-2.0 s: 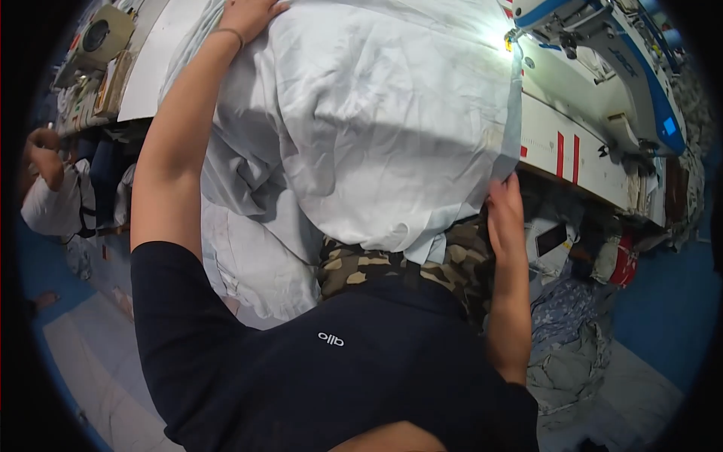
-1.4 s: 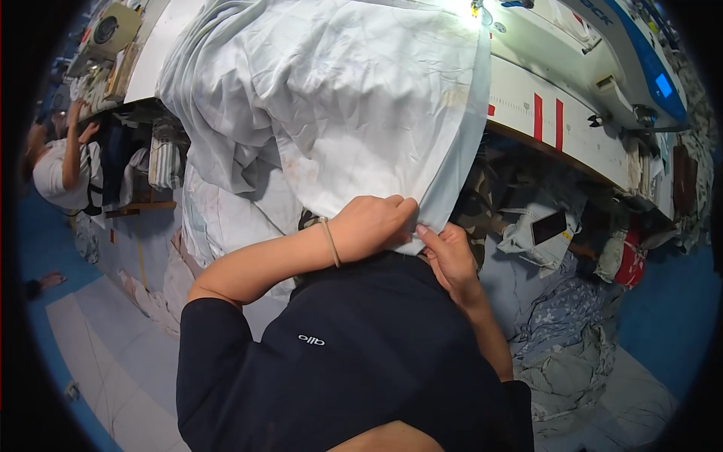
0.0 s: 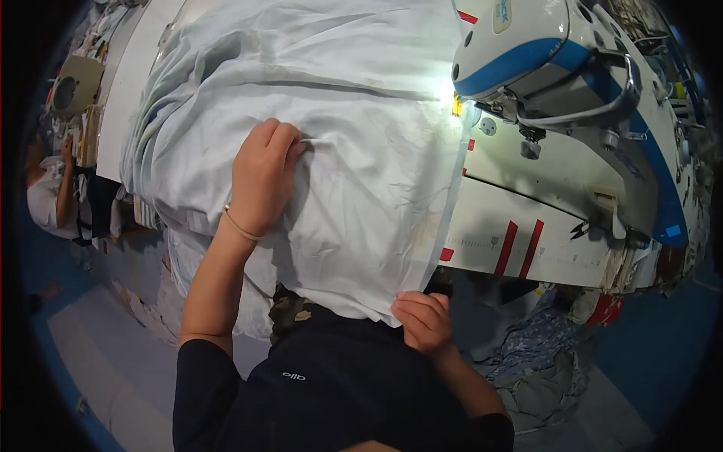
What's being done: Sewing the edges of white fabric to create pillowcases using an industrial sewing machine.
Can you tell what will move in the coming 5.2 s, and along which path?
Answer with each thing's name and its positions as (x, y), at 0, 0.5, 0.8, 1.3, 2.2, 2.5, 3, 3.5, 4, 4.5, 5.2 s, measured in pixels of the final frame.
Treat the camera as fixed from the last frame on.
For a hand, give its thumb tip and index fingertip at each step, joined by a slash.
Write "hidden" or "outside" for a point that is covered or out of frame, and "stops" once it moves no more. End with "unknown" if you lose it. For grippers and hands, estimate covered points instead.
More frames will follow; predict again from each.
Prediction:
white floral fabric with pale blue backing: (328, 158) (332, 143) (327, 136) (312, 152) (279, 223) (316, 150) (282, 232) (302, 219) (296, 222) (301, 230) (323, 150)
left hand: (299, 146)/(293, 142) (324, 68)/(317, 66) (325, 37)/(318, 37) (309, 35)/(304, 27) outside (216, 40)/(200, 24) (231, 125)/(232, 97) (356, 342)/(362, 330) (359, 327)/(360, 320) (374, 338)/(382, 332) (302, 153)/(298, 147)
right hand: (403, 314)/(394, 309) (433, 259)/(422, 253) (446, 211)/(433, 206) (463, 167)/(449, 151) (319, 361)/(315, 310) (403, 290)/(410, 265) (341, 331)/(335, 303) (391, 288)/(392, 268) (379, 324)/(370, 318) (411, 318)/(412, 308) (406, 311)/(398, 312)

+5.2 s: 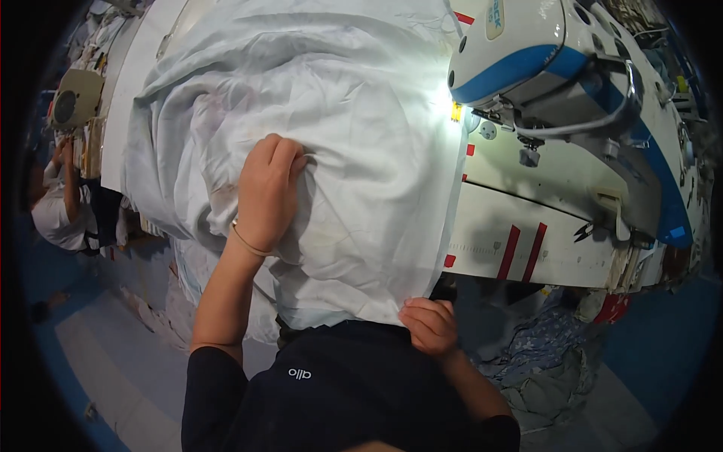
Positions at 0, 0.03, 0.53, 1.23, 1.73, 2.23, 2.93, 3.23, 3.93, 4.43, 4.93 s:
white floral fabric with pale blue backing: (322, 158) (324, 156) (323, 160) (330, 128) (281, 186) (278, 234) (288, 216) (282, 234) (290, 250) (311, 172) (324, 164)
left hand: (301, 162)/(297, 156) (303, 154)/(298, 150) (327, 83)/(322, 78) (333, 25)/(329, 18) (213, 189)/(205, 180) outside (288, 285)/(297, 273) (355, 346)/(351, 328) (371, 356)/(384, 352) (299, 186)/(298, 178) (333, 109)/(329, 102)
right hand: (409, 315)/(401, 317) (409, 313)/(402, 315) (430, 275)/(419, 270) (452, 183)/(439, 173) (330, 294)/(343, 258) (334, 334)/(319, 301) (353, 317)/(350, 290) (371, 343)/(363, 338) (410, 326)/(403, 321) (404, 326)/(400, 325) (422, 298)/(412, 294)

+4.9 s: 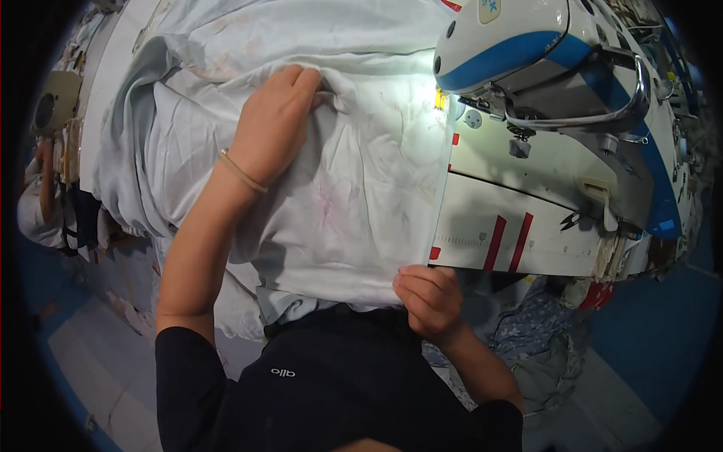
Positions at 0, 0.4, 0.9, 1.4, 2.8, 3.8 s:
white floral fabric with pale blue backing: (305, 158) (292, 153) (289, 133) (267, 194) (264, 231) (276, 255)
left hand: (314, 100)/(309, 92) (330, 50)/(326, 44) (329, 9)/(326, 3) (213, 190)/(191, 157) (188, 113)/(188, 83) (370, 359)/(374, 350)
right hand: (409, 293)/(399, 289) (430, 240)/(420, 235) (445, 166)/(429, 160) (366, 298)/(370, 265) (349, 329)/(340, 311) (395, 331)/(392, 321)

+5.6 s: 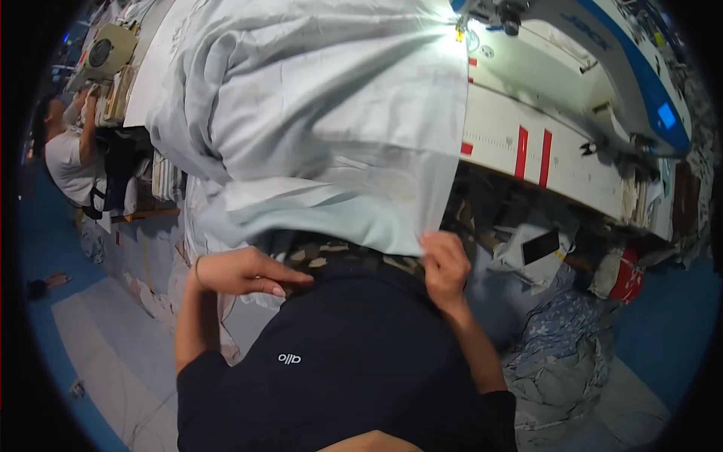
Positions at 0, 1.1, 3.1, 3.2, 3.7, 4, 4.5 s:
white floral fabric with pale blue backing: (322, 124) (331, 98) (309, 107) (310, 106) (307, 155) (306, 134) (295, 131)
left hand: (268, 260)/(281, 249) (295, 16)/(287, 12) (226, 55)/(242, 28) (234, 63)/(249, 30) (294, 86)/(306, 51) (284, 87)/(302, 64) (374, 261)/(369, 232)
right hand: (426, 251)/(421, 247) (438, 196)/(427, 189) (475, 121)/(460, 103) (459, 194)/(455, 176) (378, 256)/(372, 213) (409, 200)/(416, 180) (383, 248)/(375, 238)

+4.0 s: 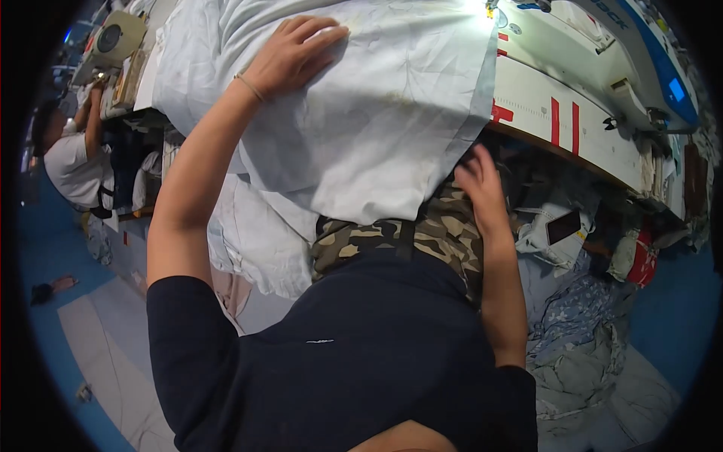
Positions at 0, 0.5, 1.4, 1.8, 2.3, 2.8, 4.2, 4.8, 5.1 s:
white floral fabric with pale blue backing: (345, 102) (339, 94) (366, 91) (366, 60) (384, 39) (370, 29) (347, 56) (365, 50) (367, 58)
left hand: (326, 53)/(346, 29) (420, 229)/(415, 197) (446, 242)/(455, 238) (280, 72)/(267, 57) (321, 10)/(316, 6) outside (445, 173)/(464, 134) (462, 179)/(478, 158) (463, 176)/(472, 160)
right hand: (450, 169)/(454, 151) (426, 217)/(417, 207) (475, 199)/(472, 183) (465, 215)/(455, 205) (473, 174)/(465, 164) (495, 105)/(483, 95) (469, 156)/(452, 154) (481, 168)/(469, 184) (482, 168)/(478, 190)

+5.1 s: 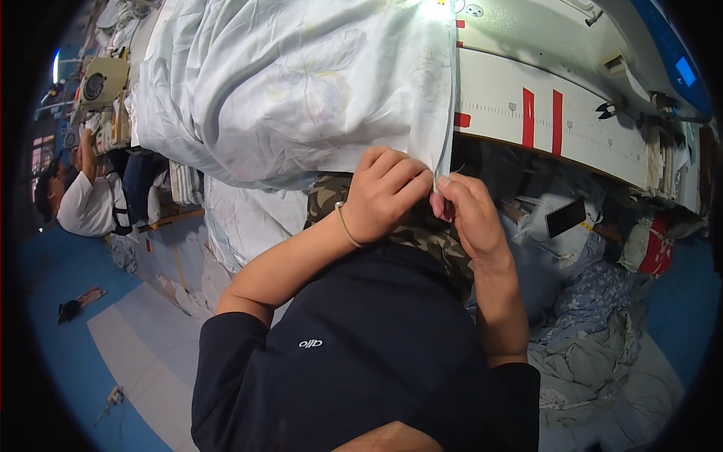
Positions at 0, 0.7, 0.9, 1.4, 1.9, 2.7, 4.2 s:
white floral fabric with pale blue backing: (299, 90) (304, 95) (310, 95) (307, 94) (314, 98) (315, 48) (296, 6)
left hand: (421, 192)/(427, 176) (427, 196)/(434, 184) (426, 196)/(433, 185) (433, 204)/(441, 190) (310, 193)/(318, 181) (244, 89)/(245, 75) outside
right hand: (440, 183)/(435, 207) (472, 202)/(468, 216) (463, 426)/(479, 423) (472, 184)/(453, 172) (459, 183)/(448, 179) (457, 192)/(450, 193) (462, 45)/(452, 37)

